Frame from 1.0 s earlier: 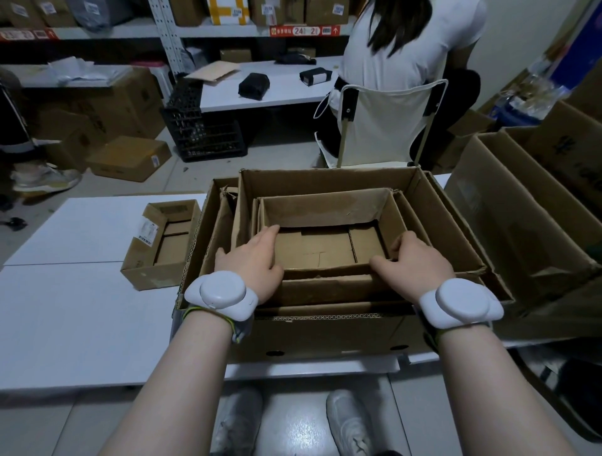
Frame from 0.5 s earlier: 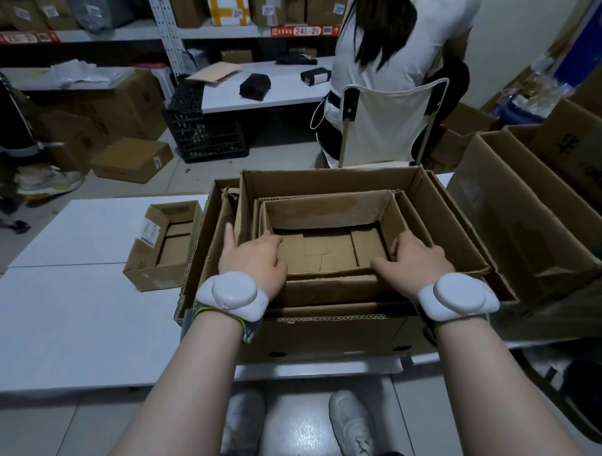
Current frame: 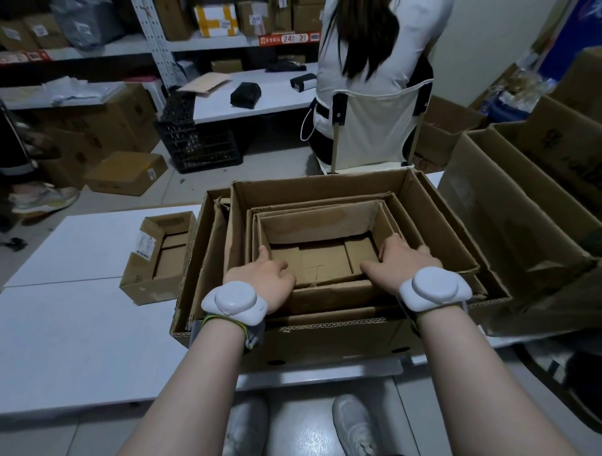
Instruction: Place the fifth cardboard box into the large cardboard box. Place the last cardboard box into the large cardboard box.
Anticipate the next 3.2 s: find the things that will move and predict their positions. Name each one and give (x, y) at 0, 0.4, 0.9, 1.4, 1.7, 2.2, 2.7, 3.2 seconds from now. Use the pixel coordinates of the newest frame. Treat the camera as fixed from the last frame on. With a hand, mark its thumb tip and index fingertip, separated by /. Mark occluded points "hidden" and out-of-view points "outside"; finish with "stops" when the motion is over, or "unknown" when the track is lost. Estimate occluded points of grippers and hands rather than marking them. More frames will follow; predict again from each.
left hand: (291, 267)/(288, 256) (296, 272)/(294, 267) (301, 276)/(293, 271) (304, 273)/(290, 256) (301, 271)/(289, 252) (289, 269)/(289, 248) (213, 268)/(220, 241) (101, 304)/(110, 277)
right hand: (364, 263)/(383, 251) (360, 261)/(383, 252) (356, 260)/(381, 248) (356, 257)/(378, 250) (361, 255)/(380, 257) (356, 268)/(363, 262) (315, 279)/(327, 255) (191, 285)/(197, 245)

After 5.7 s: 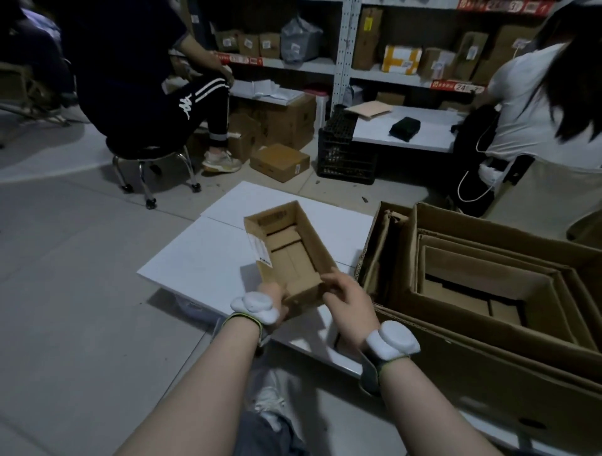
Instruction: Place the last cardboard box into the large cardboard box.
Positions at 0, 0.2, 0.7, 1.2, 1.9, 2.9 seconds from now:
small cardboard box with white label: (289, 257) (291, 215) (342, 196) (358, 202) (372, 212) (507, 249)
left hand: (292, 302)/(289, 308) (299, 275)/(307, 264) (328, 262)/(344, 247) (380, 271)/(366, 252) (297, 208)/(293, 194) (465, 252)/(443, 230)
right hand: (326, 292)/(318, 272) (345, 255)/(365, 226) (383, 240)/(408, 231) (402, 242)/(440, 230) (459, 240)/(485, 233) (577, 284)/(598, 278)

